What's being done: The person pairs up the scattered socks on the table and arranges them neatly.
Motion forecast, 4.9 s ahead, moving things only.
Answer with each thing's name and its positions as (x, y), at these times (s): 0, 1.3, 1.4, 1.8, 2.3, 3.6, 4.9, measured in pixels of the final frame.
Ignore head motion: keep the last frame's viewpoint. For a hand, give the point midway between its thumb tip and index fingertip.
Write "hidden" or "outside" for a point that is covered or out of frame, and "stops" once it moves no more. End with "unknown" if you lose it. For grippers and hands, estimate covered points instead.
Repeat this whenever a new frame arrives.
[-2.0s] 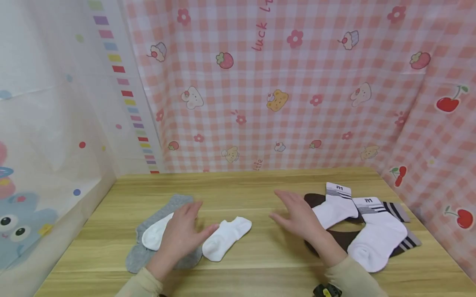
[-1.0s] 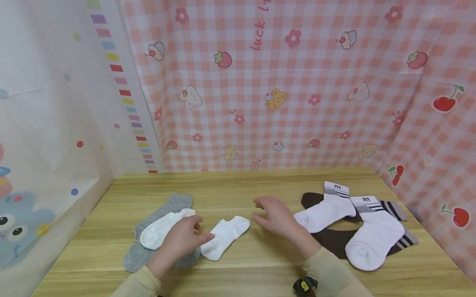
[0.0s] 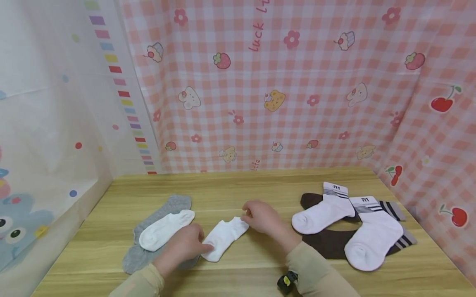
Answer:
white ankle sock: (224, 238) (224, 238) (224, 238) (225, 235) (232, 219) (247, 194) (247, 202)
left hand: (208, 240) (208, 243) (208, 242) (207, 234) (212, 219) (228, 187) (229, 196)
right hand: (242, 211) (240, 221) (241, 220) (242, 216) (248, 204) (266, 187) (265, 195)

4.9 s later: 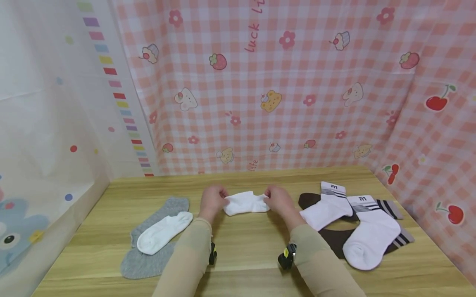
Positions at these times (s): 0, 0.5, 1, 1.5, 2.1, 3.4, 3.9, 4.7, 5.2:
left hand: (227, 198) (227, 198) (227, 199) (225, 199) (224, 198) (229, 190) (231, 190) (219, 189) (209, 192)
right hand: (263, 196) (264, 196) (264, 198) (265, 197) (265, 197) (258, 188) (254, 185) (242, 187) (232, 193)

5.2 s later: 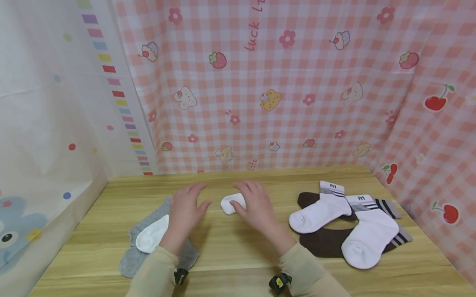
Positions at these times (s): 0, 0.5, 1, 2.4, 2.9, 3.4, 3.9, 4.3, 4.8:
white ankle sock: (153, 234) (153, 234) (153, 234) (153, 234) (153, 234) (153, 234) (153, 234) (153, 234) (169, 229)
left hand: (208, 191) (196, 196) (185, 201) (160, 211) (152, 216) (148, 225) (146, 229) stops
right hand: (231, 192) (225, 197) (222, 201) (207, 204) (203, 205) (200, 206) (197, 207) (195, 209) (191, 212)

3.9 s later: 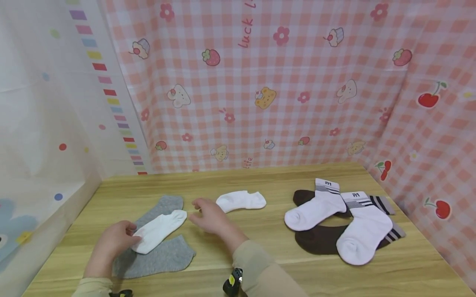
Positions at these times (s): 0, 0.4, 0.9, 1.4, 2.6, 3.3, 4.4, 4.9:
white ankle sock: (158, 230) (158, 230) (159, 230) (160, 230) (166, 224) (166, 218) (178, 210) (185, 207)
left hand: (141, 229) (141, 231) (142, 230) (143, 229) (147, 218) (148, 213) (161, 203) (169, 200)
right hand: (192, 207) (190, 209) (186, 212) (187, 215) (190, 212) (192, 207) (206, 201) (212, 200)

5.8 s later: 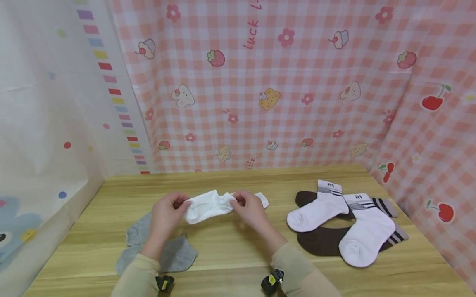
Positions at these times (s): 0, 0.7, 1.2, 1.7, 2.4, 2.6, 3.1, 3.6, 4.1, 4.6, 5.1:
white ankle sock: (210, 205) (223, 201) (238, 195) (243, 196) stops
left hand: (190, 198) (206, 194) (219, 187) (225, 187) (224, 190) (224, 191) (222, 193) (218, 188) (232, 198) (236, 210) (237, 215)
right hand: (231, 199) (243, 195) (256, 191) (263, 194) (264, 197) (264, 198) (264, 199) (265, 191) (254, 197) (252, 205) (252, 211)

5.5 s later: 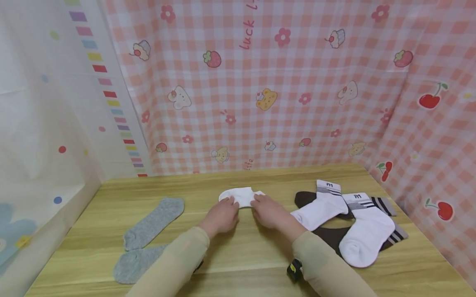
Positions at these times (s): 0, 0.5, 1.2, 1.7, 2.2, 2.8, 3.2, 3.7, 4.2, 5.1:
white ankle sock: (242, 196) (243, 187) (241, 181) stops
left hand: (236, 210) (238, 200) (238, 194) (239, 189) (241, 188) (243, 186) (243, 184) (238, 183) (232, 182) (216, 182)
right hand: (252, 206) (252, 198) (251, 190) (250, 187) (249, 187) (248, 182) (249, 180) (249, 181) (245, 180) (237, 183)

